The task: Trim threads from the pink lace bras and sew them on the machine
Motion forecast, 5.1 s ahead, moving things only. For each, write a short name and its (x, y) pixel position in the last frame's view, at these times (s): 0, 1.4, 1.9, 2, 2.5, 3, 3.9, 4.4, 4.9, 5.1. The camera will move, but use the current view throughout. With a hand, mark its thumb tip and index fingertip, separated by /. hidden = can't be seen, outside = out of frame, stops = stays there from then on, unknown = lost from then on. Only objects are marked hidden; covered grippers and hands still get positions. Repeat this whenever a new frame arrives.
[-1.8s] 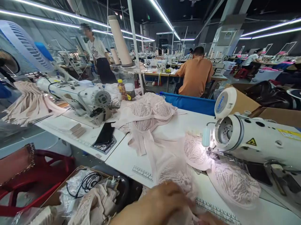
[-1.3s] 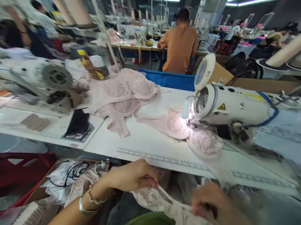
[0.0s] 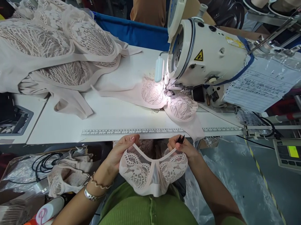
pink lace bra: (153, 173) (157, 162) (154, 152) (155, 152) (155, 157) (161, 154) stops
black thread snips: (180, 140) (189, 162) (190, 153) (187, 149) (189, 155) (180, 155) (179, 151) (182, 147) (179, 148) (179, 148)
left hand: (137, 138)/(128, 147) (144, 152)/(143, 152) (138, 143)/(137, 146) (138, 143)/(138, 145) (144, 150)/(146, 142) (158, 154)/(154, 162) (166, 150)/(164, 157) (167, 149)/(167, 152) stops
right hand: (177, 145)/(180, 150) (177, 166)/(178, 170) (177, 147)/(183, 153) (175, 145)/(178, 146) (173, 157)/(176, 159) (167, 156)/(171, 155) (167, 150)/(169, 149) (171, 145)/(171, 149) (168, 146)/(170, 150) (169, 146)/(170, 150)

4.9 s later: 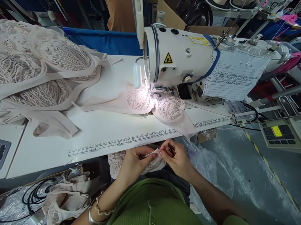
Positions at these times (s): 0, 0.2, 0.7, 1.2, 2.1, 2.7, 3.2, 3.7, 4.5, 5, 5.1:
pink lace bra: (155, 161) (155, 161) (155, 163) (156, 162) (144, 160) (145, 158) (147, 156) (148, 157) (144, 158) (156, 164) (157, 164)
black thread snips: (170, 150) (170, 150) (162, 151) (164, 145) (193, 148) (185, 142) (187, 141) (186, 141) (189, 139) (177, 153) (173, 155)
left hand: (159, 153)/(160, 156) (159, 153)/(159, 156) (158, 154)/(159, 158) (160, 152)/(156, 153) (123, 160)/(119, 161) (123, 155)/(119, 157) (125, 154)/(123, 155) (124, 154)/(126, 154) (125, 151)/(125, 151) (155, 165)/(159, 162) (157, 160)/(159, 169)
right hand: (159, 150)/(162, 153) (159, 150)/(163, 154) (155, 154)/(160, 153) (158, 147)/(160, 151) (181, 144)/(180, 149) (173, 141)/(174, 143) (174, 140)/(174, 142) (174, 141)/(174, 142) (176, 139)/(176, 142) (162, 159)/(167, 162) (159, 160)/(163, 164)

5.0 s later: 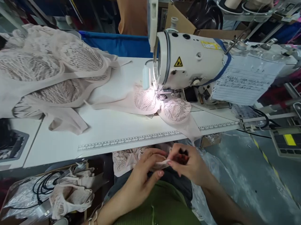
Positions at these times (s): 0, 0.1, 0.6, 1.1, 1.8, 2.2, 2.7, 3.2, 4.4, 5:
pink lace bra: (161, 164) (163, 165) (164, 160) (165, 159) (163, 156) (157, 161) (182, 180) (134, 166) (142, 151) (142, 151)
black thread snips: (182, 155) (179, 157) (181, 156) (170, 156) (173, 152) (173, 162) (218, 183) (168, 154) hidden (167, 109)
left hand: (160, 166)/(164, 163) (163, 161)/(164, 170) (166, 156)/(167, 161) (165, 156)/(167, 158) (163, 153)/(163, 156) (158, 148)/(158, 152) (159, 154)/(168, 142) (127, 161)/(121, 169) (152, 107)/(155, 110) (150, 104)/(156, 104)
right hand: (168, 161)/(172, 164) (164, 161)/(168, 165) (169, 153)/(167, 158) (168, 152)/(166, 155) (172, 150)/(169, 154) (165, 167)/(167, 165) (196, 193)/(202, 192) (164, 155)/(168, 160) unknown

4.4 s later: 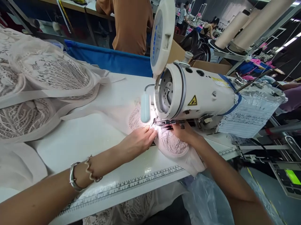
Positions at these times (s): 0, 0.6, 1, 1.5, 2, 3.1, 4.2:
pink lace bra: (158, 133) (153, 133) (154, 133) (155, 134) (149, 135) (146, 135) (145, 127)
black thread snips: hidden (164, 135) (165, 131) (163, 137) (161, 137) (164, 142) (165, 143)
left hand: (149, 136)/(152, 138) (145, 131)/(152, 129) (149, 134)/(151, 134) (152, 140)/(156, 130) (146, 126)/(154, 127) (143, 134)/(146, 139) (152, 135)/(153, 133)

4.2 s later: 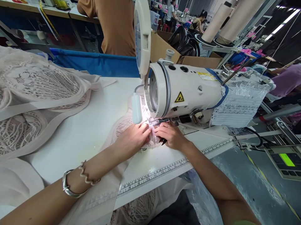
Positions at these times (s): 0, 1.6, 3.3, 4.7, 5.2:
pink lace bra: (143, 206) (143, 206) (142, 163) (135, 174) (143, 163)
pink lace bra: (141, 128) (127, 114) (124, 104) stops
black thread snips: (163, 141) (163, 139) (154, 183) (144, 177) (150, 169)
left hand: (148, 135)/(149, 133) (140, 127)/(148, 131) (100, 157)/(97, 152) (122, 160)/(125, 162) (89, 140)/(81, 147)
right hand: (161, 131)/(156, 136) (165, 131)/(157, 136) (150, 183)/(144, 197) (139, 181)/(146, 183) (154, 167)/(151, 167)

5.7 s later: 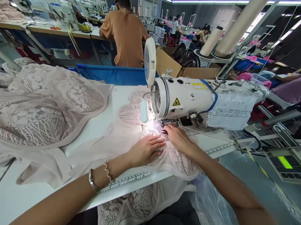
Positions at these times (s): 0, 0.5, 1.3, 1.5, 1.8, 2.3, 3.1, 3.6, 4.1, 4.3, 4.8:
pink lace bra: (166, 153) (164, 157) (165, 158) (165, 158) (165, 157) (165, 156) (159, 155) (160, 150) (159, 147) (159, 146) (160, 143)
black thread snips: (164, 131) (161, 135) (157, 140) (158, 139) (158, 138) (161, 139) (166, 151) (165, 142) (164, 139) (163, 138) (165, 136)
left hand: (160, 150)/(165, 145) (157, 144)/(155, 133) (158, 142)/(156, 135) (158, 142)/(156, 132) (157, 141)/(156, 129) (151, 147)/(157, 142) (153, 143)/(155, 143) (155, 143)/(156, 140) (154, 142)/(155, 137) (154, 142)/(154, 138) (154, 141)/(155, 135)
right hand: (167, 133)/(165, 134) (162, 134)/(161, 135) (161, 136)/(155, 130) (161, 136)/(155, 128) (162, 135)/(155, 128) (166, 136)/(156, 132) (163, 146)/(166, 149) (170, 140)/(158, 131) (166, 138)/(157, 131) (167, 136)/(157, 130) (165, 132)/(157, 130)

